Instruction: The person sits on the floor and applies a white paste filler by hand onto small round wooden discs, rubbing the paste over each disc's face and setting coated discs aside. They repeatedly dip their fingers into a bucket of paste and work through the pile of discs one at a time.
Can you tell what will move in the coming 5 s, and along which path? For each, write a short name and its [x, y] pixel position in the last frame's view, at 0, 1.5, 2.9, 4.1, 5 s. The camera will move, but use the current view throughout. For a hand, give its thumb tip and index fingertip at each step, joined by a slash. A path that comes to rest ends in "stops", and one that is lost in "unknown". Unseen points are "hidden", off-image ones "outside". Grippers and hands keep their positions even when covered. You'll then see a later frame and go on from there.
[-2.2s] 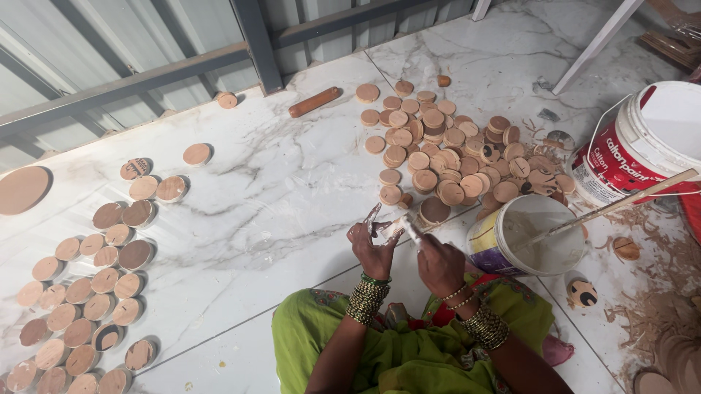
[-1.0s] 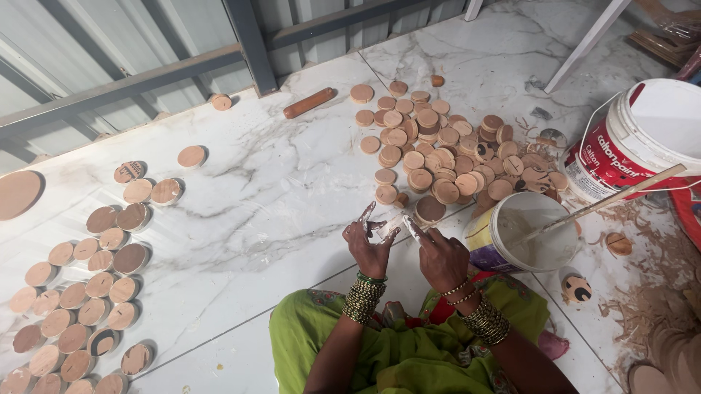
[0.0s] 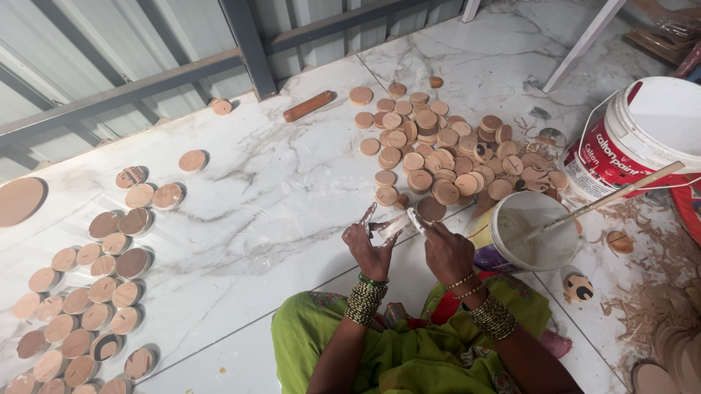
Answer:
wooden disc with dark printed markings: [393, 225] [390, 226] [386, 224] [300, 216] [198, 376]
left hand: [398, 233]/[373, 206] [390, 236]/[368, 209] [388, 230]/[376, 220] [297, 220]/[299, 217] [200, 358]/[205, 362]
right hand: [428, 238]/[417, 216] [417, 250]/[404, 230] [415, 239]/[412, 247] [510, 206]/[497, 201] unknown

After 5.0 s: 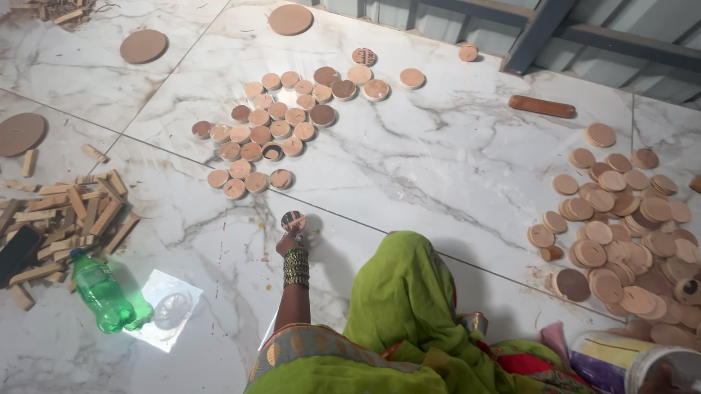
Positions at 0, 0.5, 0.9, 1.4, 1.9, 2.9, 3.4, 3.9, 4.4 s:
wooden disc with dark printed markings: [292, 221] [310, 170] [307, 158] stops
dark brown wooden disc: [573, 285] [573, 285] [573, 285] [573, 285] [573, 285] [558, 262] [529, 240] [499, 246] [503, 275]
left hand: [296, 213]/[295, 219] [306, 164]/[303, 175] [317, 175]/[342, 169] [460, 206]/[467, 193] [500, 274]/[516, 259] [547, 282]/[555, 241] [518, 229]/[519, 221] [483, 241]/[483, 235] [487, 276]/[492, 268]

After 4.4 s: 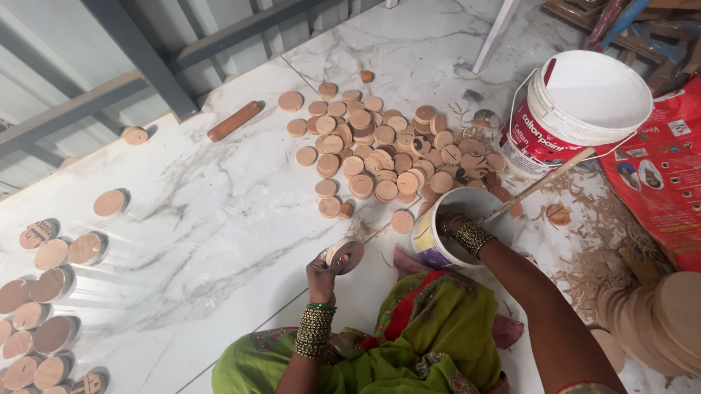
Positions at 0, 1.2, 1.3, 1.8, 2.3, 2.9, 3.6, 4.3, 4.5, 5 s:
dark brown wooden disc: [345, 256] [356, 255] [354, 251] [343, 245] [341, 242] [337, 244] [332, 242] [347, 243] stops
left hand: [345, 258]/[342, 248] [360, 258]/[354, 245] [362, 256]/[353, 244] [355, 245]/[343, 234] [354, 242]/[341, 233] [350, 243]/[339, 232] [347, 242]/[335, 232] [355, 246]/[343, 230] stops
right hand: [428, 230]/[433, 228] [479, 199]/[476, 198] [464, 202]/[464, 207] [381, 236]/[372, 231] [378, 232]/[366, 223] [361, 254]/[357, 235] [354, 261]/[351, 238] [368, 238]/[389, 204] [369, 247]/[377, 224] [360, 268]/[354, 251]

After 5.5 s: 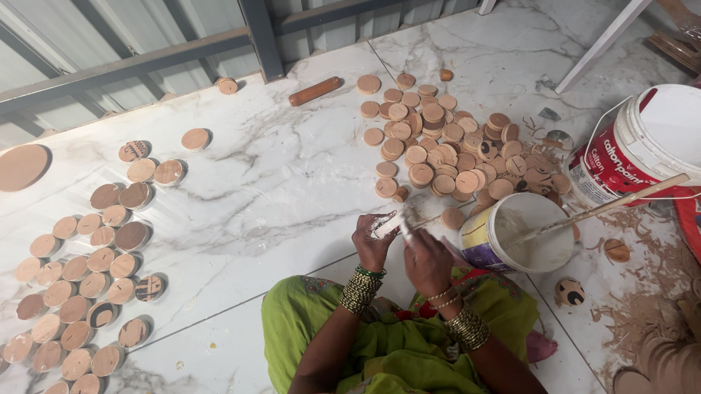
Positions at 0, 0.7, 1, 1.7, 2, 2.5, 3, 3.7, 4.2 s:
dark brown wooden disc: [388, 225] [395, 226] [398, 231] [398, 241] [397, 240] [392, 233] [387, 225] stops
left hand: [397, 229]/[389, 214] [399, 232]/[387, 219] [401, 239]/[388, 227] [399, 249]/[390, 236] [398, 247]/[387, 236] [394, 239]/[381, 227] [395, 228]/[382, 218] [394, 226]/[378, 218] [390, 227]/[375, 218]
right hand: [409, 245]/[408, 230] [434, 225]/[444, 214] [500, 210]/[511, 206] [475, 239]/[471, 232] [484, 236]/[472, 223] [529, 222]/[520, 214] [420, 226]/[416, 222] [407, 241]/[409, 219] [398, 249]/[399, 224]

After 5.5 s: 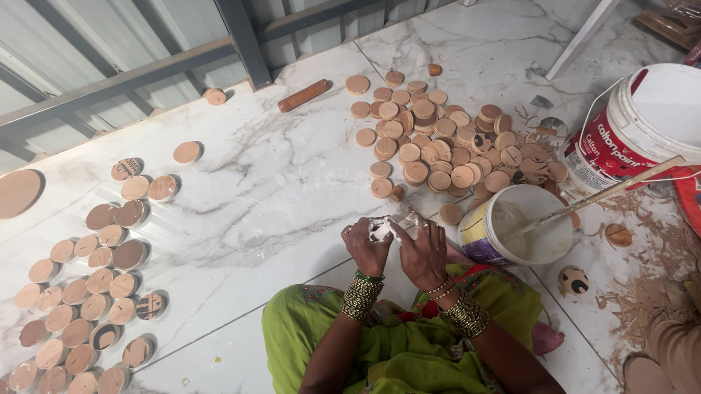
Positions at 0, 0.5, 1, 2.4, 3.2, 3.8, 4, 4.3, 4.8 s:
right hand: [406, 242]/[393, 220] [421, 231]/[411, 210] [416, 241]/[407, 217] [418, 243]/[409, 210] [505, 212]/[506, 206] [484, 228]/[477, 225] [494, 221]/[486, 216] [525, 210]/[518, 202] [431, 228]/[429, 226]

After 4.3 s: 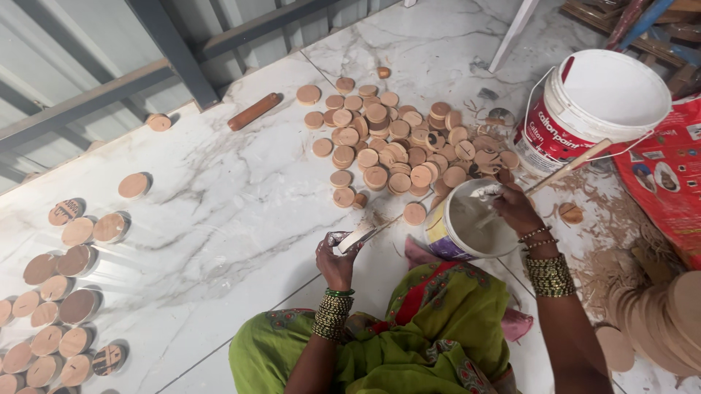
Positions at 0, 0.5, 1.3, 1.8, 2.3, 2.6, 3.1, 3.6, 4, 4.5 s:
dark brown wooden disc: [355, 239] [356, 237] [356, 235] [356, 233] [348, 234] [341, 236] [334, 240] stops
left hand: [360, 244]/[346, 236] [364, 239]/[350, 231] [363, 239]/[348, 232] [361, 238]/[344, 232] [354, 239]/[335, 233] [346, 241]/[331, 236] [338, 243]/[323, 238] stops
right hand: [486, 200]/[479, 193] [399, 230]/[397, 228] [382, 246]/[379, 224] [377, 255]/[375, 241] [489, 232]/[490, 222] [526, 229]/[534, 231] [541, 200]/[541, 196] [532, 196]/[534, 188] [517, 196]/[526, 182] [524, 185]/[534, 177]

